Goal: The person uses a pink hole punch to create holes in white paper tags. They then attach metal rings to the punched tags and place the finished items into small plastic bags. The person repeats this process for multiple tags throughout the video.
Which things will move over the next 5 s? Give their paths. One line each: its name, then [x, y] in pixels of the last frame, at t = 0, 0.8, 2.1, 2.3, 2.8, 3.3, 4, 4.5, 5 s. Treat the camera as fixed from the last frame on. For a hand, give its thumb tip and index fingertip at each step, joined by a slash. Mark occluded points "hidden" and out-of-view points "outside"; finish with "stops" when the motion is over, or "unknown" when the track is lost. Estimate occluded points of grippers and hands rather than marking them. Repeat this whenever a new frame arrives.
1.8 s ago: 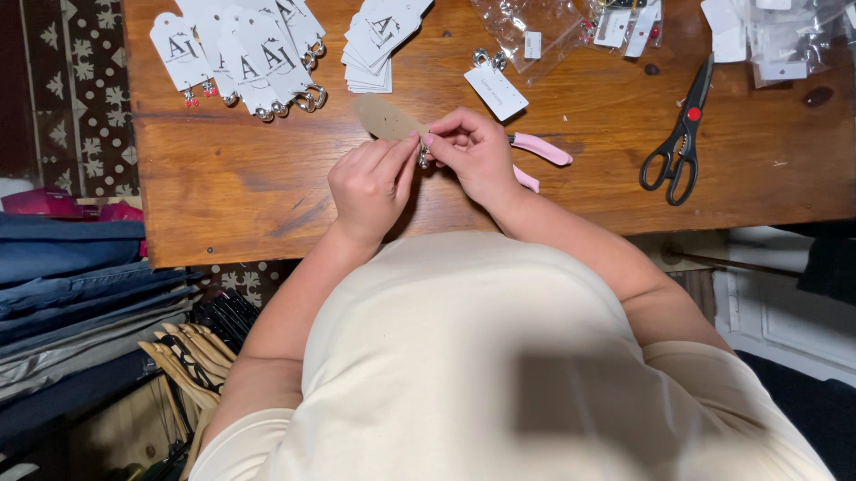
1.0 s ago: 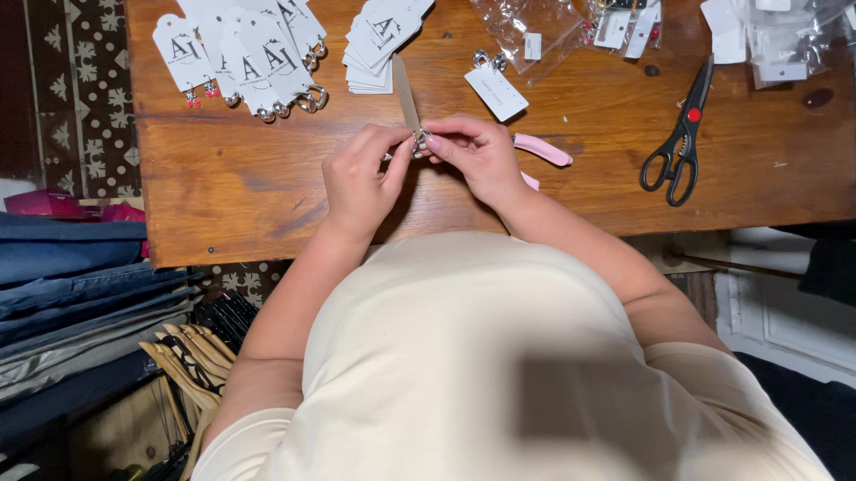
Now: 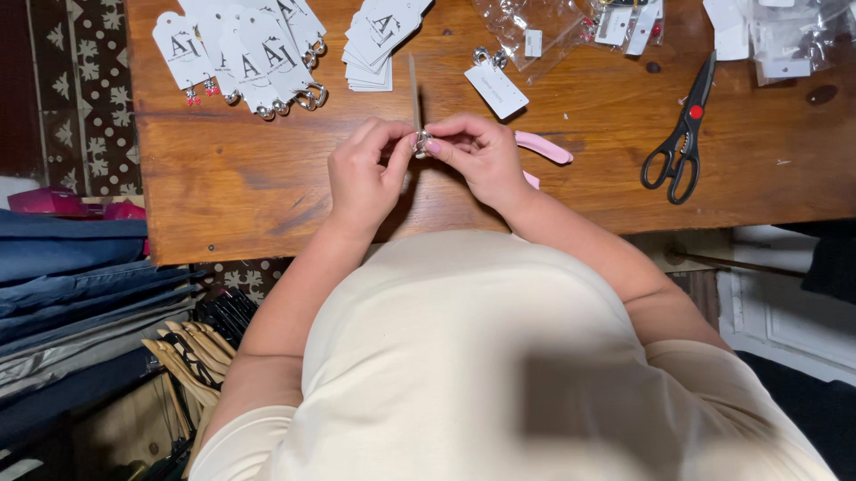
white logo tag with silver earrings: [415, 96] [418, 96] [410, 108] [385, 99] [375, 92] [340, 91] [233, 74] [222, 75] [222, 75]
pink-handled hole punch: [528, 152] [528, 152] [528, 152] [528, 152] [528, 152] [528, 152] [528, 152] [499, 144] [500, 153]
left hand: [411, 134]/[413, 136] [416, 140]/[415, 136] [399, 125]/[402, 131] [411, 133]/[395, 144] [388, 105]/[391, 127] [339, 112]/[348, 114] [231, 88]/[220, 108] [407, 95]/[398, 78] [423, 81]/[419, 67]
right hand: [427, 145]/[429, 128] [446, 126]/[438, 115] [424, 141]/[416, 138] [429, 135]/[422, 132] [434, 126]/[436, 113] [411, 123]/[407, 113] [522, 114]/[521, 102] [501, 174]/[507, 135] [503, 116]/[505, 84]

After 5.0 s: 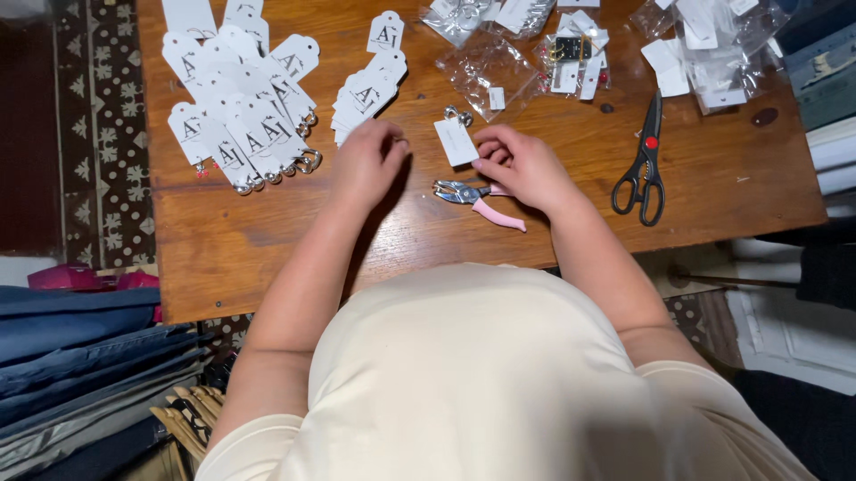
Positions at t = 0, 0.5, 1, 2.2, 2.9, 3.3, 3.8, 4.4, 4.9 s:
pink-handled hole punch: [479, 199] [480, 199] [483, 197] [459, 171] [465, 170] [471, 173] stops
white paper logo tag: hidden hidden [379, 101] [378, 108] [395, 113] [407, 117] [408, 118] stops
left hand: [404, 144]/[400, 133] [375, 130]/[346, 99] [386, 120]/[373, 108] [382, 129]/[384, 149] [393, 135]/[392, 161] [404, 143]/[402, 169] [405, 141]/[404, 167] stops
right hand: [477, 167]/[476, 140] [494, 233]/[490, 187] [498, 226]/[486, 187] [474, 201]/[448, 173] [461, 196]/[455, 173] [465, 192]/[459, 177] [464, 192]/[457, 179] [462, 191]/[456, 177] [464, 188]/[461, 183]

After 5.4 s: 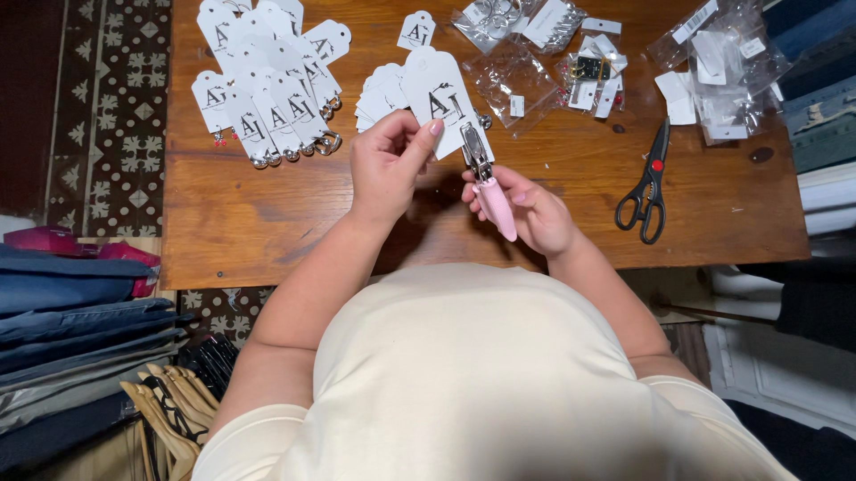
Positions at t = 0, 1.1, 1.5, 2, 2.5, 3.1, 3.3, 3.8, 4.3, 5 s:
pink-handled hole punch: [486, 179] [470, 205] [469, 194] [473, 185] [473, 183] [467, 185] [464, 193] [467, 212] [462, 218] [462, 218]
white paper logo tag: [440, 103] [451, 111] [449, 108] [443, 98] [442, 96] [437, 95] [436, 95] [431, 99] [394, 167] [402, 172]
silver ball earring: [486, 122] [486, 122] [486, 122] [486, 122] [486, 122] [486, 122] [486, 122] [486, 122] [486, 122] [452, 159]
silver ball earring: [470, 112] [470, 112] [470, 112] [470, 112] [470, 112] [470, 112] [470, 112] [470, 112] [470, 112] [442, 158]
left hand: [437, 121]/[431, 148] [446, 132]/[440, 156] [444, 129]/[437, 154] [441, 122]/[437, 146] [443, 121]/[436, 147] [439, 120]/[435, 143] [439, 121]/[435, 142] [435, 123]/[417, 148] [387, 180]/[381, 195] [442, 149]/[442, 141]
right hand: [514, 201]/[468, 176] [469, 259]/[449, 202] [473, 232]/[449, 195] [474, 215]/[459, 183] [472, 212]/[458, 185] [484, 213]/[450, 182] [487, 224]/[450, 194] [464, 242]/[454, 217] [490, 167]/[499, 165] [496, 149]/[473, 149]

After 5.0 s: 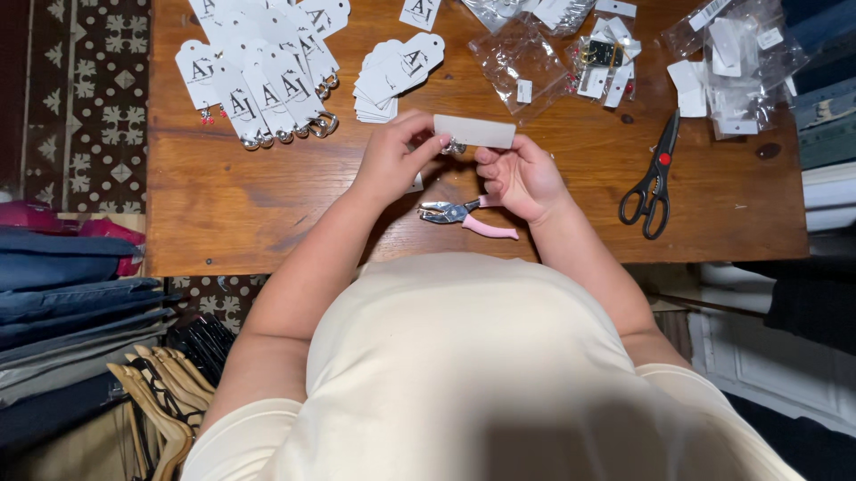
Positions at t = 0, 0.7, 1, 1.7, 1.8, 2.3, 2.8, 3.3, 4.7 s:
white paper logo tag: [415, 180] [415, 180] [415, 180] [415, 180] [415, 180] [408, 170] [412, 141] [425, 116] [455, 105]
white rectangular earring card: [475, 131] [468, 107] [472, 104] [477, 111] [478, 104] stops
silver ball earring: [457, 148] [459, 143] [456, 139] [484, 121] [472, 130] [424, 196] [439, 164] [449, 156] [453, 153]
silver ball earring: [447, 147] [449, 146] [450, 146] [469, 130] stops
left hand: [447, 138]/[448, 129] [452, 136]/[454, 128] [448, 130]/[447, 128] [395, 154]/[391, 156] [395, 156]/[392, 158] [399, 157]/[399, 157] [398, 158]/[402, 155] [408, 139]/[412, 134] [440, 152]/[443, 151]
right hand: [502, 139]/[479, 138] [457, 147]/[462, 129] [459, 140]/[462, 125] [481, 125]/[474, 118] [470, 138]/[462, 128] [423, 200]/[415, 194] [438, 172]/[436, 155] [441, 158]/[447, 150] [451, 159]/[450, 146]

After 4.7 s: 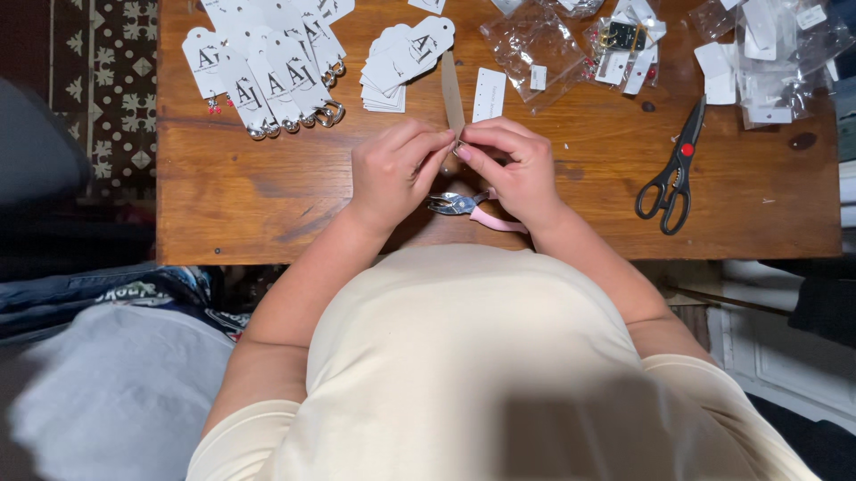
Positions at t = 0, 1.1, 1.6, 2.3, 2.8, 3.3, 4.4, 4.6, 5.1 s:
white paper logo tag: [452, 96] [458, 108] [479, 75] [685, 126] [775, 119] [772, 118] [756, 113] [783, 106] outside
white rectangular earring card: [488, 98] [488, 98] [488, 98] [488, 98] [488, 98] [488, 98] [514, 147] [553, 145] [708, 82]
silver ball earring: [457, 144] hidden [487, 132] [630, 177] [684, 174] [680, 175] [656, 175] [665, 166] [645, 156]
silver ball earring: [480, 118] [480, 118] [480, 118] [480, 118] [480, 118] hidden hidden [536, 158] [686, 121]
left hand: [447, 142]/[451, 141] [444, 125]/[439, 141] [479, 118]/[473, 120] [619, 165]/[608, 164] [665, 163]/[647, 159] [649, 123]/[646, 119] [490, 153]/[477, 141] [525, 152]/[516, 147] [676, 106]/[667, 107]
right hand: [459, 149]/[458, 136] [462, 148]/[454, 148] [495, 144]/[503, 123] [635, 169]/[637, 164] [687, 162]/[688, 159] [685, 165]/[684, 163] [665, 164]/[665, 163] [674, 159]/[680, 154] [697, 152]/[706, 147]

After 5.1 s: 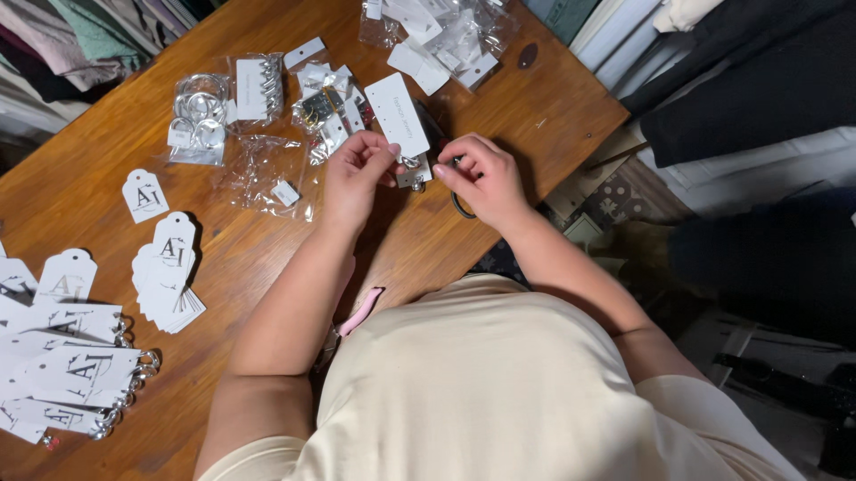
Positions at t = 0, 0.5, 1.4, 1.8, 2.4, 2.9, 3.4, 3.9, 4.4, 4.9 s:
white paper logo tag: [413, 166] [413, 166] [413, 166] [413, 166] [413, 166] [321, 165] [254, 227] [200, 268] [124, 343] [81, 384]
white rectangular earring card: [397, 116] [433, 126] [406, 146] [351, 179] [382, 199] [364, 222] stops
silver ball earring: [417, 186] [417, 186] [417, 186] [417, 186] [417, 186] [381, 180] hidden hidden hidden hidden
silver ball earring: [400, 166] [449, 164] [427, 178] [396, 178] [420, 170] [382, 167] [323, 209] [294, 236] [266, 261] [245, 283]
left hand: [394, 147]/[391, 149] [432, 163]/[439, 159] [399, 180]/[400, 185] [377, 214]/[370, 215] [377, 190]/[379, 187] [357, 178]/[356, 172] [320, 202]/[314, 196] [285, 220]/[283, 212] [250, 265]/[246, 257] [232, 288]/[230, 282]
right hand: [438, 167]/[440, 159] [454, 166]/[458, 155] [433, 180]/[434, 168] [393, 184]/[390, 171] [420, 179]/[418, 166] [381, 172]/[377, 153] [332, 209]/[329, 205] [296, 214]/[291, 213] [275, 242]/[270, 228] [260, 266]/[254, 249]

